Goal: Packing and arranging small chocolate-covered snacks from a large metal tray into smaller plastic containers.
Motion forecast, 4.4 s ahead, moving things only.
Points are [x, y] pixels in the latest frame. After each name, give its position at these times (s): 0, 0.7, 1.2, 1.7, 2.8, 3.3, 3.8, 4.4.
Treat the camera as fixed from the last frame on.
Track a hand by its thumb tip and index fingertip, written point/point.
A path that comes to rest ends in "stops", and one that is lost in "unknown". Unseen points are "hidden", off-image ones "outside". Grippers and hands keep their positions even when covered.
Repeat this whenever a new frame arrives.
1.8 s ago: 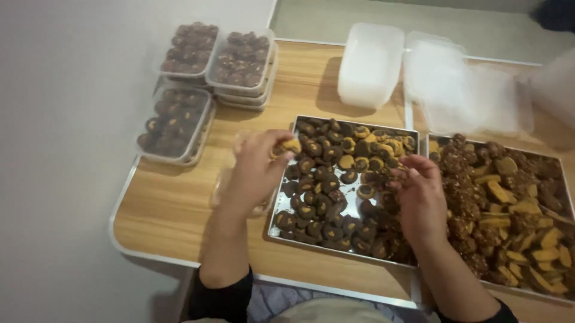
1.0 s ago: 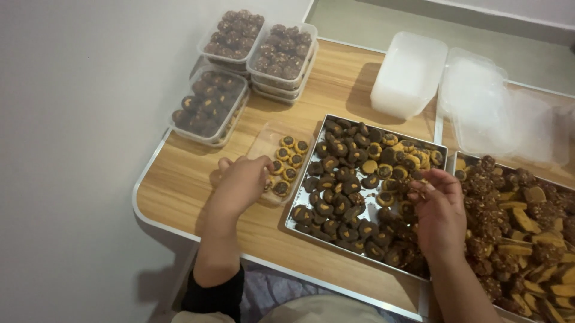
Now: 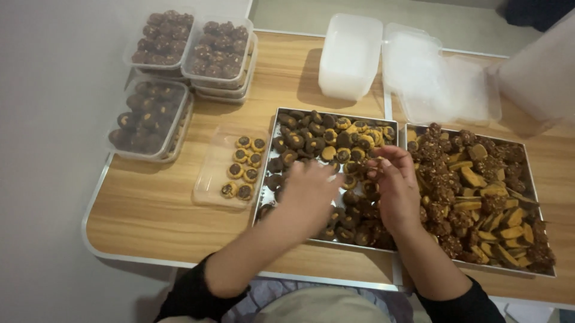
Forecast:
round yellow cookie with chocolate center: hidden hidden hidden hidden hidden hidden [340, 178] [216, 124]
left hand: [330, 195]/[339, 183] [370, 209]/[347, 198] [370, 214]/[348, 198] [365, 213]/[346, 198] [339, 184]/[337, 170] [333, 196]/[337, 182] [337, 187]/[341, 172] [215, 130]/[209, 112]
right hand: [385, 163]/[385, 150] [384, 163]/[385, 150] [382, 162]/[382, 150] [383, 161]/[382, 150] [402, 156]/[389, 146] [404, 156]/[391, 147] [402, 157]/[392, 148] [398, 156]/[389, 148]

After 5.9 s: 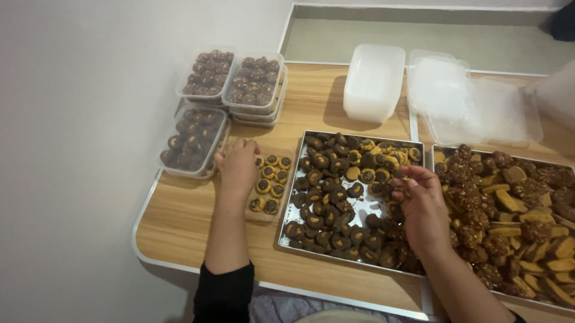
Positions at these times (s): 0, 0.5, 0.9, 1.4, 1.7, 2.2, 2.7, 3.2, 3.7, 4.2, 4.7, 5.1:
round yellow cookie with chocolate center: hidden hidden hidden hidden hidden hidden hidden hidden hidden hidden [351, 178] [249, 172]
left hand: [251, 164]/[257, 156] [247, 169]/[250, 148] [246, 165]/[249, 146] [247, 164]/[250, 144] [251, 164]/[250, 144] [353, 200]/[351, 191] [358, 189]/[375, 178] [363, 195]/[373, 184] [363, 201]/[367, 186] [345, 205]/[370, 199] [342, 177]/[352, 170] [249, 177]/[250, 160]
right hand: [412, 181]/[411, 169] [411, 181]/[411, 170] [412, 181]/[410, 171] [415, 180]/[411, 170] [415, 180]/[413, 169] [426, 178]/[416, 170] [426, 179]/[415, 171] [425, 179]/[415, 172] [423, 181]/[414, 172] stops

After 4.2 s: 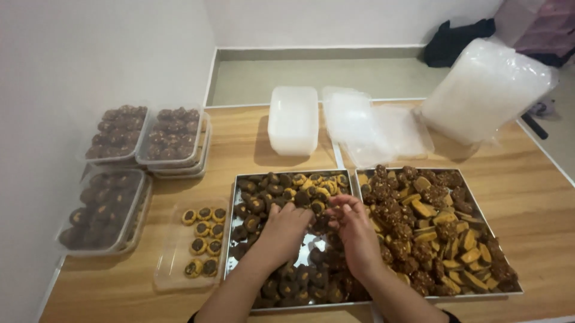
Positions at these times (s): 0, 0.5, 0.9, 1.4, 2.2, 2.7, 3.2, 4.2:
round yellow cookie with chocolate center: hidden [286, 213] [176, 230] [183, 230] [186, 227] [188, 227] stops
left hand: [285, 240]/[308, 229] [276, 214]/[285, 205] [174, 236]/[174, 216] [179, 239]/[188, 221] [179, 231]/[184, 218] [180, 233]/[185, 215] [171, 237]/[191, 219] [174, 234]/[195, 220]

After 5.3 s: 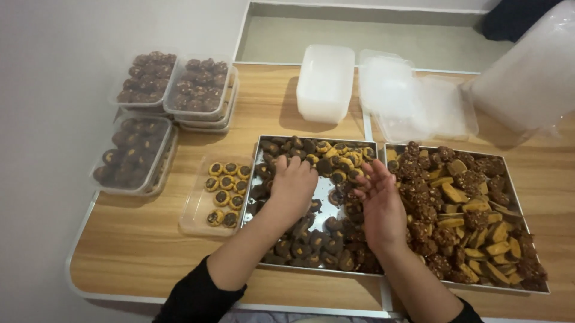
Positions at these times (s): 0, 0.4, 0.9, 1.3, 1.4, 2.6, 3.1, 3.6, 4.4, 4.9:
round yellow cookie with chocolate center: hidden hidden [278, 184] [185, 192] [188, 195] [205, 200] stops
left hand: [304, 189]/[308, 183] [308, 188]/[310, 184] [279, 199]/[281, 187] [181, 195]/[187, 185] [182, 196]/[193, 188] [198, 208]/[209, 194] [283, 207]/[287, 194] [340, 174]/[350, 162] [342, 179]/[341, 169] [306, 193]/[307, 178]
right hand: [397, 177]/[377, 162] [390, 178]/[373, 163] [384, 180]/[371, 169] [379, 176]/[372, 167] [379, 176]/[372, 167] [378, 177]/[369, 170] [394, 175]/[380, 164] [387, 175]/[376, 165] [386, 177]/[374, 168] [372, 182]/[362, 175]

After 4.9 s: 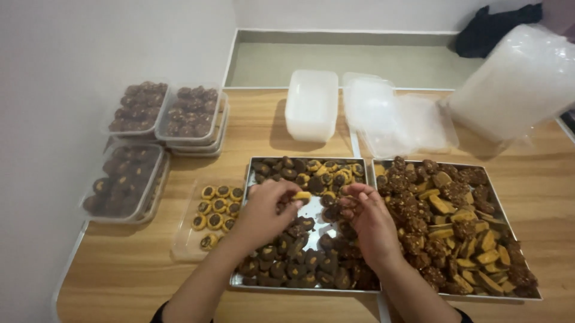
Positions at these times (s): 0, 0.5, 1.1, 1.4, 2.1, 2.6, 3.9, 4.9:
round yellow cookie with chocolate center: [302, 196] [201, 215] [194, 230] [195, 235] [193, 234] hidden [190, 235] [190, 235]
left hand: [300, 208]/[300, 194] [195, 216]/[199, 206] [191, 228]/[199, 219] [188, 234]/[200, 228] [177, 235]/[193, 219] [232, 208]/[245, 185] [306, 235]/[313, 231] [321, 189]/[345, 177]
right hand: [364, 195]/[353, 188] [322, 218]/[316, 214] [326, 218]/[320, 213] [326, 219]/[320, 211] [327, 219]/[321, 208] [332, 217]/[327, 207] [364, 271]/[359, 257] [371, 282]/[368, 275]

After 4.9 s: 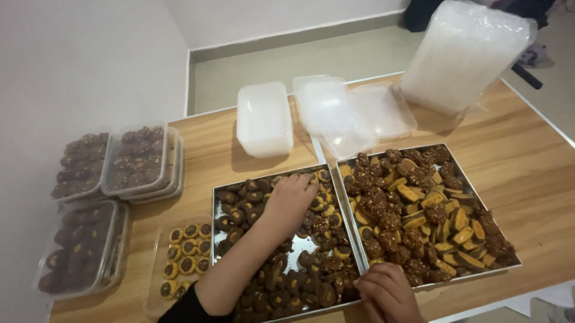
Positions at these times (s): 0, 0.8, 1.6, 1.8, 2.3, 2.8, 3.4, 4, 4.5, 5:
round yellow cookie with chocolate center: [312, 181] [274, 210] [190, 236] [196, 235] [193, 238] [195, 237] [203, 227] [202, 228] [203, 222] [202, 222]
left hand: [295, 204]/[316, 187] [278, 219]/[279, 206] [191, 236]/[192, 229] [197, 237]/[196, 229] [198, 239]/[196, 227] [202, 243]/[198, 225] [206, 237]/[206, 214] [205, 236]/[200, 213] [204, 236]/[202, 214] [204, 237]/[203, 218]
right hand: [359, 292]/[356, 284] [369, 281]/[363, 276] [378, 279]/[371, 269] [379, 276]/[372, 267] [372, 275]/[367, 270] stops

